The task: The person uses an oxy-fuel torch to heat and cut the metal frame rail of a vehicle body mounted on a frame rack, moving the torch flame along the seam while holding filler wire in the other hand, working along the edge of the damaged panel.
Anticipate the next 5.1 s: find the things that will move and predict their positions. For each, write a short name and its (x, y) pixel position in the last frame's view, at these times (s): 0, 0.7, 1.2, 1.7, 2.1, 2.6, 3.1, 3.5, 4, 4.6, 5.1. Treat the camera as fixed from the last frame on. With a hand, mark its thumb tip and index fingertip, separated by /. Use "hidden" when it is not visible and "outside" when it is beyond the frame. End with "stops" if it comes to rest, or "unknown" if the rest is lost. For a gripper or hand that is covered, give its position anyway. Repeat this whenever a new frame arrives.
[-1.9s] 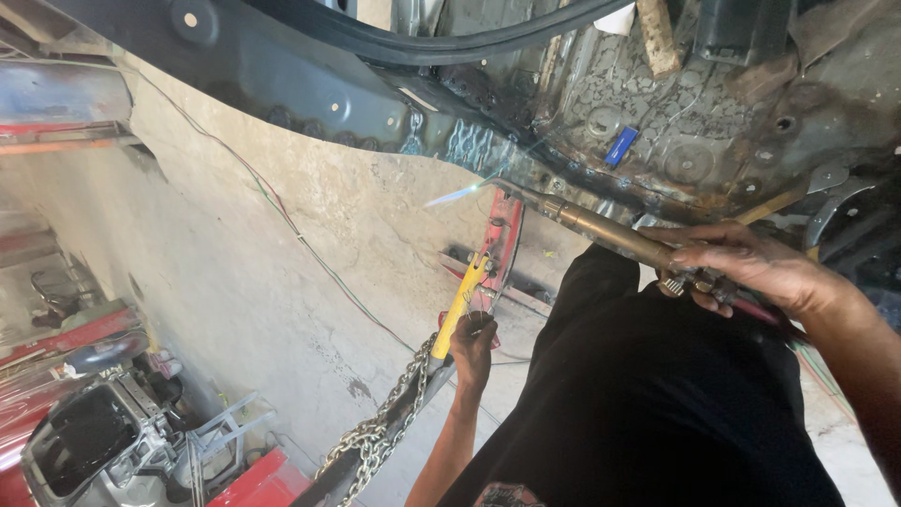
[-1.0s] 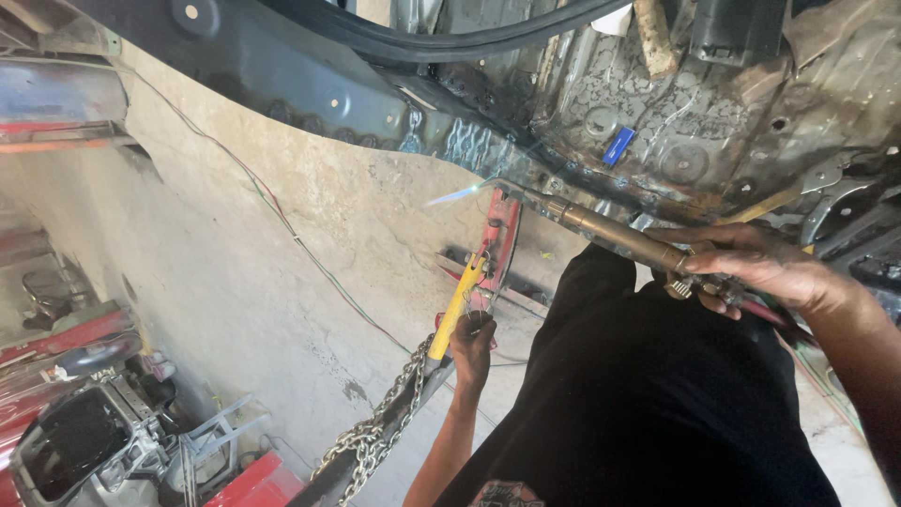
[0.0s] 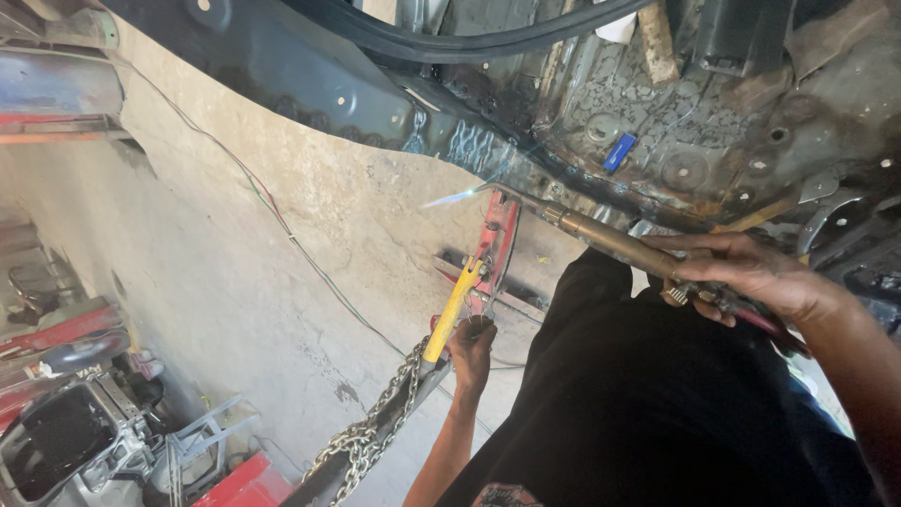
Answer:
thin bent filler wire: (479, 301) (478, 302) (472, 302) (472, 302) (470, 303) (458, 296) (461, 296) (465, 298) (464, 300) (457, 296) (456, 293)
left hand: (492, 328)/(491, 324) (491, 329)/(490, 325) (480, 329)/(478, 323) (481, 330)/(478, 323) (479, 330)/(476, 322) (465, 324)/(461, 318) (472, 325)/(469, 319) (474, 329)/(473, 323) (473, 329)/(471, 324) (468, 324)/(466, 320) (466, 323)/(464, 318)
right hand: (672, 265)/(648, 245) (684, 267)/(658, 243) (677, 269)/(658, 243) (681, 299)/(665, 243) (674, 300)/(664, 247) (672, 259)/(651, 234) (658, 258)/(644, 237) (667, 259)/(653, 234) (664, 258)/(652, 240) (658, 269)/(649, 231) (662, 254)/(646, 235)

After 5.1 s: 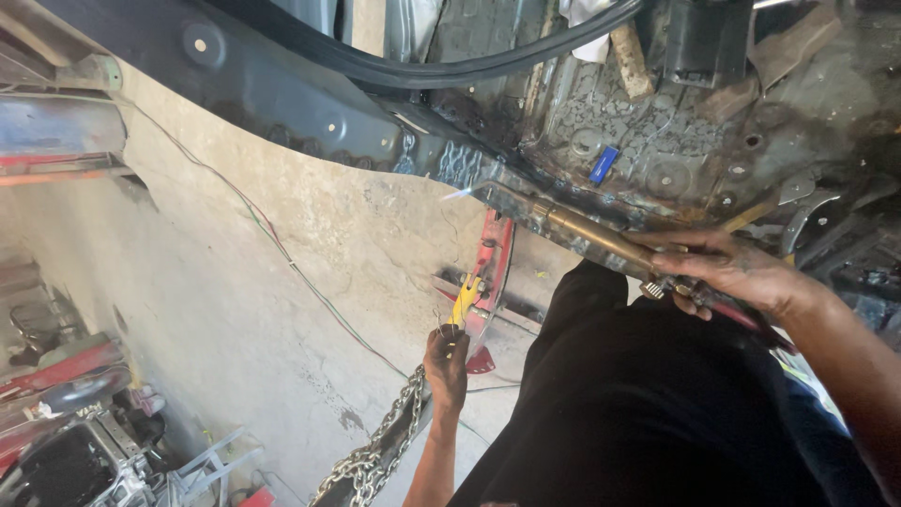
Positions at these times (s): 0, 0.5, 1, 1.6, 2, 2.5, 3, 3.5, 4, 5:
brass oxy-fuel torch: (618, 246) (609, 238) (606, 246) (631, 248) (625, 252) (615, 250) (576, 226) (567, 227) stops
thin bent filler wire: (453, 308) (451, 306) (451, 305) (469, 310) (470, 308) (457, 308) (451, 281) (449, 265) (450, 266) (457, 272)
left hand: (464, 338)/(462, 334) (463, 334)/(462, 328) (464, 334)/(463, 329) (478, 339)/(475, 335) (485, 338)/(482, 334) (470, 338)/(469, 332) (458, 318)/(456, 313) (453, 307)/(452, 302) (454, 307)/(454, 305) (465, 314)/(464, 310)
right hand: (649, 258)/(634, 242) (641, 258)/(625, 235) (637, 259)/(627, 246) (679, 262)/(652, 245) (661, 269)/(644, 249) (642, 264)/(635, 244) (601, 249)/(585, 219) (589, 250)/(576, 226) stops

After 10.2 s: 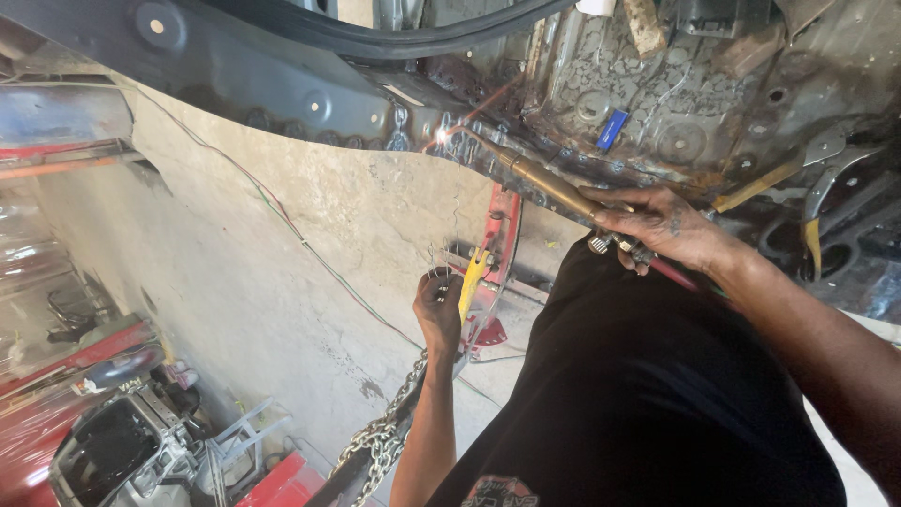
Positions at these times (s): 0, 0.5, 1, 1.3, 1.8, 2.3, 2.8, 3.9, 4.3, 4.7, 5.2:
right hand: (599, 217)/(586, 197) (597, 219)/(584, 194) (599, 217)/(586, 195) (599, 221)/(586, 196) (598, 220)/(586, 198) (600, 219)/(589, 198) (599, 221)/(589, 198) (598, 222)/(587, 199) (599, 223)/(588, 202) (597, 222)/(586, 199) (596, 244)/(589, 198)

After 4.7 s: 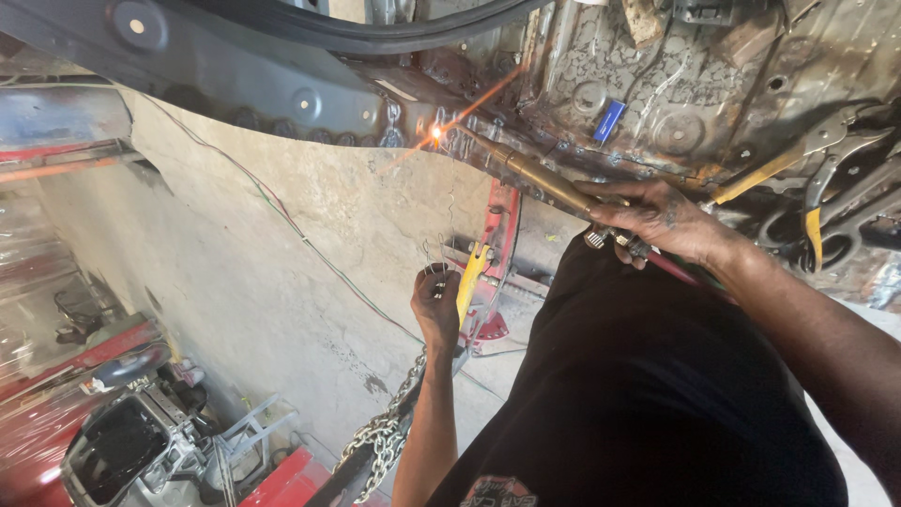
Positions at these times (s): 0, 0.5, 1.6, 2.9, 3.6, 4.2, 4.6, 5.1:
right hand: (594, 215)/(584, 191) (594, 237)/(586, 190) (592, 237)/(589, 191) (597, 218)/(590, 201) (597, 220)/(590, 203) (597, 220)/(588, 200) (596, 218)/(589, 198) (603, 219)/(618, 197)

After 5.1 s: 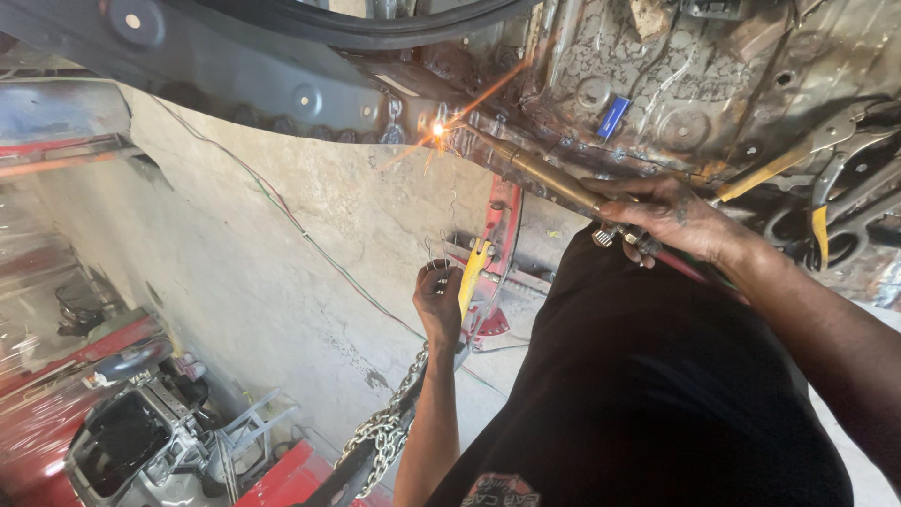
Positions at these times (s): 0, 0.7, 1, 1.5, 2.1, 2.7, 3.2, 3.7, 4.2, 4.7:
right hand: (604, 216)/(621, 194) (602, 220)/(602, 204) (601, 219)/(613, 201) (604, 219)/(599, 201) (603, 220)/(617, 198) (606, 222)/(616, 200) (608, 221)/(621, 197) (606, 223)/(615, 202) (604, 222)/(608, 209) (609, 225)/(618, 201)

